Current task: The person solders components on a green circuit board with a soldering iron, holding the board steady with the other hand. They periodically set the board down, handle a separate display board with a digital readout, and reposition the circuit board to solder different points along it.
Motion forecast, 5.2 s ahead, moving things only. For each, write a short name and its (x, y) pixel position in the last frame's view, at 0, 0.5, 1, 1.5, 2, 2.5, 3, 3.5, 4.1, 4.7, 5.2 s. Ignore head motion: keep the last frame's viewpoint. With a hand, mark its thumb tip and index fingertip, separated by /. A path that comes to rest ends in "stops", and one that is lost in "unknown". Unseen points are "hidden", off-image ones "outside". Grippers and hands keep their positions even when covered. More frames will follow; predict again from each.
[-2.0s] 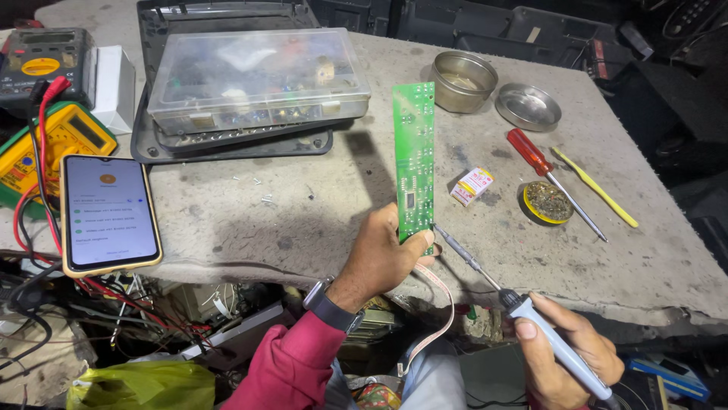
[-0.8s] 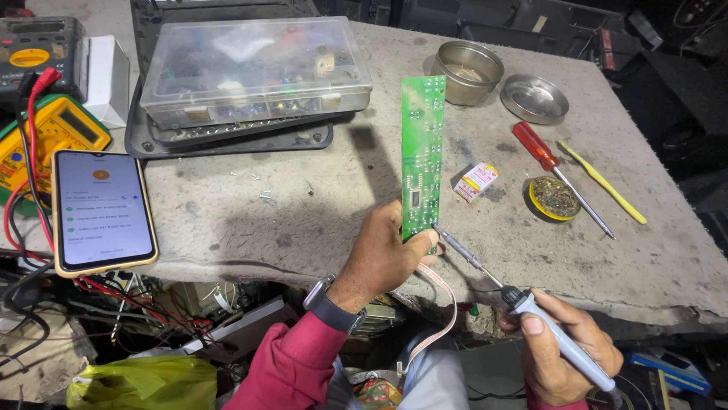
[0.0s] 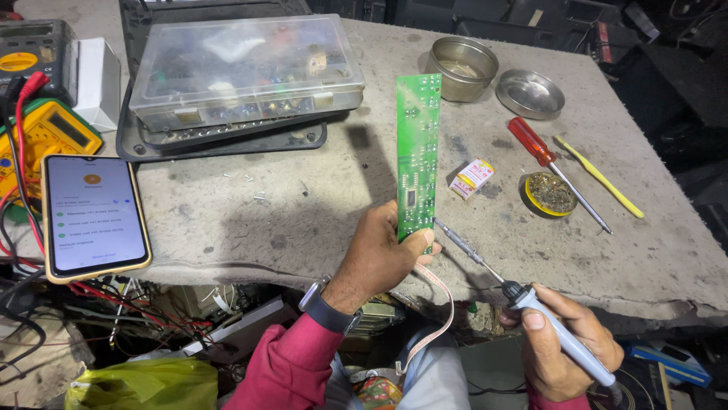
green and yellow circuit board with display and ribbon cable: (417, 159) (413, 159) (416, 157) (419, 155) (418, 157) (420, 163) (415, 163) (417, 168) (542, 274) (490, 314) (469, 266)
soldering iron with pale blue handle: (524, 301) (513, 304) (510, 305) (520, 304) (512, 305) (513, 324) (502, 326) outside outside outside hidden
left hand: (429, 233)/(430, 224) (416, 234)/(420, 223) (412, 234)/(415, 224) (423, 234)/(426, 220) (414, 236)/(418, 225) (413, 249)/(415, 237) (397, 248)/(401, 238) (435, 259)/(433, 253) (463, 306)/(483, 269) (443, 310)/(466, 292) (440, 335)/(406, 275)
right hand: (532, 308)/(536, 291) (519, 311)/(525, 295) (517, 313)/(521, 298) (526, 314)/(532, 298) (519, 315)/(525, 299) (522, 342)/(530, 321) (513, 351)/(523, 332) outside outside (588, 383)/(632, 369) (519, 301)/(514, 257)

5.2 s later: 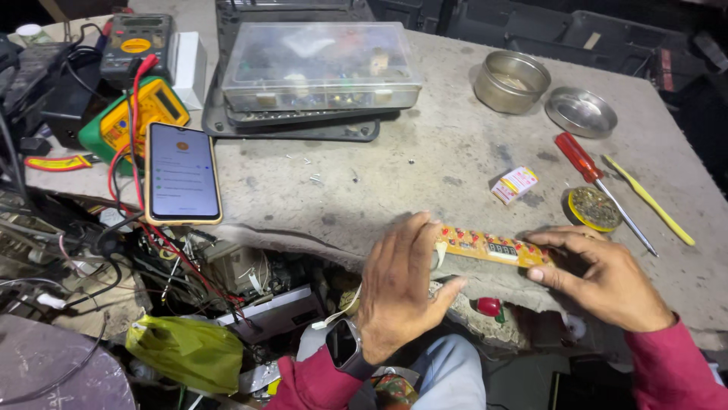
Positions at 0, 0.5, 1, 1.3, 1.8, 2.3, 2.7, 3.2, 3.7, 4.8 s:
green and yellow circuit board with display and ribbon cable: (491, 248) (485, 252) (478, 255) (484, 258) stops
left hand: (455, 280)/(432, 223) (423, 281)/(426, 238) (423, 271)/(415, 244) (425, 270)/(406, 225) (427, 272)/(402, 220) (431, 275)/(406, 223) (438, 277)/(408, 223) (436, 273)/(408, 222) (436, 278)/(412, 226) (438, 271)/(412, 221)
right hand: (531, 274)/(532, 238) (413, 154)/(415, 145) (442, 178)/(433, 172) (441, 187)/(432, 181) (442, 189)/(437, 181) (443, 189)/(437, 182) (455, 181)/(458, 173) (486, 213)/(480, 202) (488, 213)/(474, 201) (580, 191)/(580, 181)

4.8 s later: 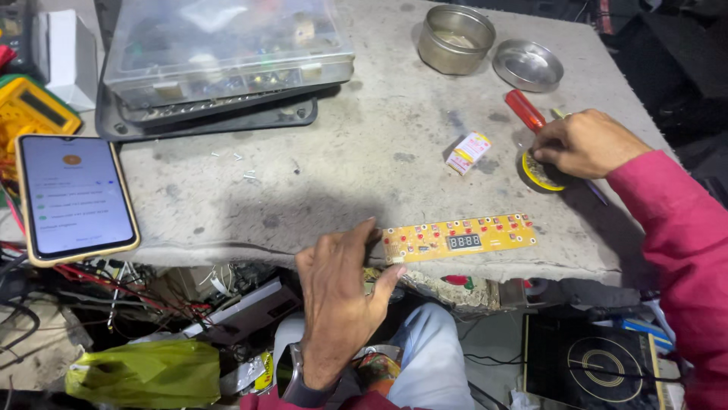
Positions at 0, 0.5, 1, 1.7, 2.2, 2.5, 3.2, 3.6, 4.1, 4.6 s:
green and yellow circuit board with display and ribbon cable: (458, 238) (458, 238) (424, 236) (432, 239) (445, 236) (445, 240) (469, 239) (463, 239) (467, 246) (454, 235)
left hand: (403, 272)/(368, 223) (388, 260)/(354, 210) (360, 256)/(329, 203) (363, 244)/(330, 194) (371, 237)/(341, 188) (385, 247)/(352, 199) (431, 267)/(407, 214) (451, 269)/(430, 199) (436, 270)/(421, 212) (425, 264)/(410, 220)
right hand: (538, 155)/(537, 144) (455, 195)/(461, 190) (374, 216)/(375, 208) (377, 211)/(376, 203) (386, 211)/(374, 203) (394, 216)/(388, 209) (476, 280)/(488, 251) (493, 261)/(513, 213) (515, 273)/(519, 222) (505, 262)/(527, 222)

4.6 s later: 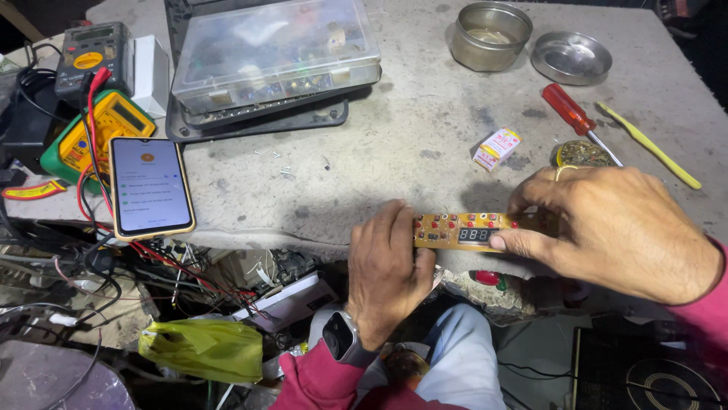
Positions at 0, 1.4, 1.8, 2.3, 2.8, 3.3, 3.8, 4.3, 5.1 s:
green and yellow circuit board with display and ribbon cable: (472, 231) (424, 190) (428, 137) (421, 132) (441, 132) (414, 288) (389, 123) (413, 108) (402, 105)
soldering iron with pale blue handle: hidden hidden hidden outside outside outside outside (727, 291) (530, 240)
left hand: (425, 251)/(410, 208) (393, 231)/(392, 223) (408, 208)/(408, 209) (430, 191)/(435, 192) (445, 216)/(449, 197) (444, 237)/(456, 208) (440, 195)/(442, 198) (440, 191)/(438, 185) (427, 191)/(428, 185)
right hand: (498, 250)/(527, 212) (442, 180)/(465, 133) (514, 171)/(602, 45) (474, 202)/(492, 163) (458, 186)/(455, 170) (520, 269)/(541, 249) (642, 325)/(651, 328) (670, 319)/(678, 320) (541, 253)/(553, 245)

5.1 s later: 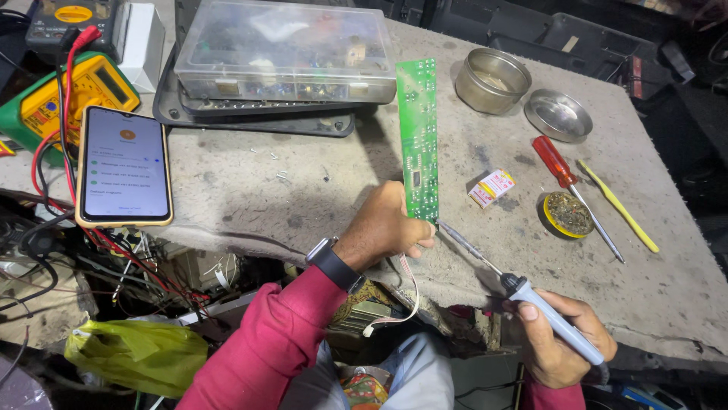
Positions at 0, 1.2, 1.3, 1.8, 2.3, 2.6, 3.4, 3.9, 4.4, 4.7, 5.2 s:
green and yellow circuit board with display and ribbon cable: (419, 141) (421, 141) (420, 141) (422, 142) (423, 141) (423, 142) (429, 143) (429, 143) (431, 143) (429, 146) (368, 142)
soldering iron with pale blue handle: (521, 290) (519, 289) (519, 289) (521, 288) (521, 291) (520, 294) (531, 295) (522, 295) (517, 300) (557, 306) outside
left hand: (431, 229)/(431, 222) (431, 229)/(431, 223) (431, 229)/(432, 221) (431, 229)/(431, 222) (429, 229)/(431, 223) (431, 229)/(431, 226) (433, 233)/(433, 229) (431, 232)/(431, 227) (430, 232)/(431, 228) (429, 234)/(431, 230) (423, 244)/(425, 250)
right hand: (529, 304)/(539, 297) (528, 301)/(536, 297) (528, 302)/(535, 297) (532, 303)/(538, 298) (528, 306)/(539, 301) (524, 309)/(541, 303) (538, 311)/(552, 305) (526, 307)/(542, 303) (524, 315)/(540, 306) (573, 328)/(573, 314) outside

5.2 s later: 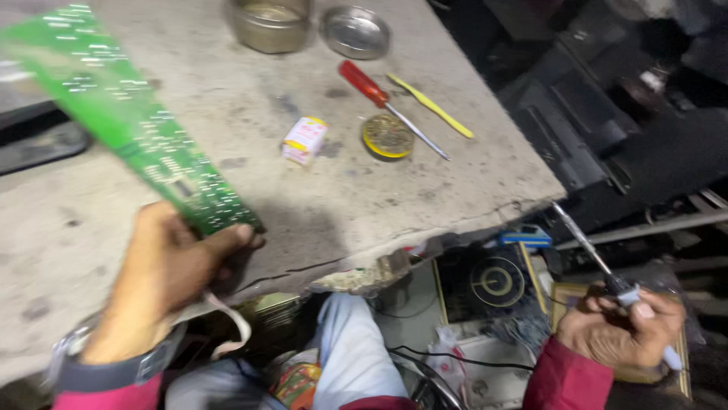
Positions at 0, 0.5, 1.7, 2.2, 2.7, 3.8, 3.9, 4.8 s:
green and yellow circuit board with display and ribbon cable: (142, 131) (283, 213) (300, 203) (283, 212) stops
soldering iron with pale blue handle: (622, 290) (534, 255) hidden hidden hidden hidden hidden hidden
left hand: (249, 229)/(255, 233) (221, 242)/(223, 203) (183, 305)/(136, 262) (200, 284)/(170, 262) (195, 276)/(164, 255) (227, 271)/(204, 258) (232, 272)/(209, 259) (232, 282)/(197, 255)
right hand: (646, 307)/(638, 301) (536, 243)/(536, 243) (333, 229)/(322, 196) (57, 190)/(65, 178) (60, 175)/(53, 168) (381, 102)/(384, 97) (380, 114)/(381, 107) (380, 108)/(370, 103)

